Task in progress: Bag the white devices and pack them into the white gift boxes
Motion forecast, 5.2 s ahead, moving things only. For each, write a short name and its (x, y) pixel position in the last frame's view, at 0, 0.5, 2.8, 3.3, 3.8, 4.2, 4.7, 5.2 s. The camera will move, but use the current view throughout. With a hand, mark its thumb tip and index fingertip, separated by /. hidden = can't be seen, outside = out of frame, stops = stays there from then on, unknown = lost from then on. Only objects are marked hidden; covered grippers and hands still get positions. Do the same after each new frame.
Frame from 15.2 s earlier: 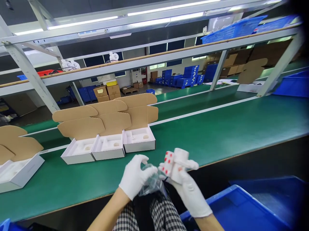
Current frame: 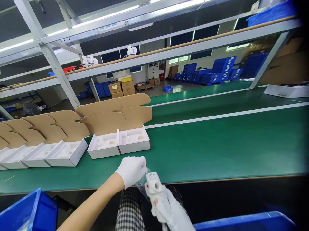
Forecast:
white device with red pads: (156, 194) (154, 202) (154, 184) (147, 176) (141, 169) (141, 173) (139, 171) (146, 176)
clear plastic bag: (143, 182) (148, 181) (150, 165) (151, 163) (138, 162) (138, 167) (141, 171) (146, 172)
left hand: (145, 167)/(143, 169) (147, 175)/(142, 180) (133, 181)/(138, 181) (139, 181)/(142, 186) unknown
right hand: (154, 195)/(152, 187) (152, 202)/(149, 197) (157, 176)/(148, 187) unknown

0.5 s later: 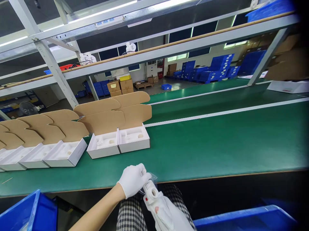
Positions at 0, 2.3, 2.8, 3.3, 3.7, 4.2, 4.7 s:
white device with red pads: (155, 201) (155, 183) (148, 175) (141, 169) (142, 172) (140, 171) (147, 176)
clear plastic bag: (149, 181) (151, 165) (152, 163) (138, 162) (139, 166) (142, 170) (147, 172)
left hand: (148, 175)/(143, 179) (134, 181)/(139, 181) (140, 181)/(143, 185) unknown
right hand: (154, 202)/(150, 197) (158, 176)/(149, 186) unknown

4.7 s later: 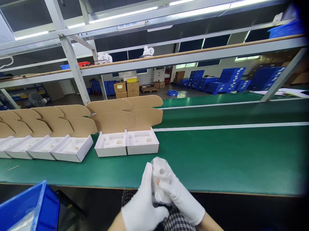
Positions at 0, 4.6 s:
left hand: (155, 195)/(145, 161) (188, 178)/(185, 187)
right hand: (156, 178)/(154, 160) outside

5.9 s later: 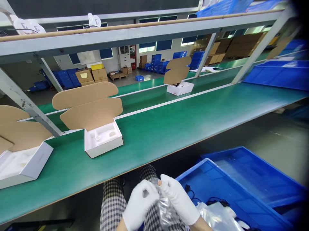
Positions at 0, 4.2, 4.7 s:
clear plastic bag: (163, 204) (131, 208) (112, 155)
white device with red pads: hidden (130, 169) (162, 154)
left hand: (159, 191)/(152, 196) (126, 191)/(129, 191) (108, 148)/(111, 152)
right hand: (156, 177)/(168, 188) (132, 180)/(135, 162) (164, 155)/(150, 145)

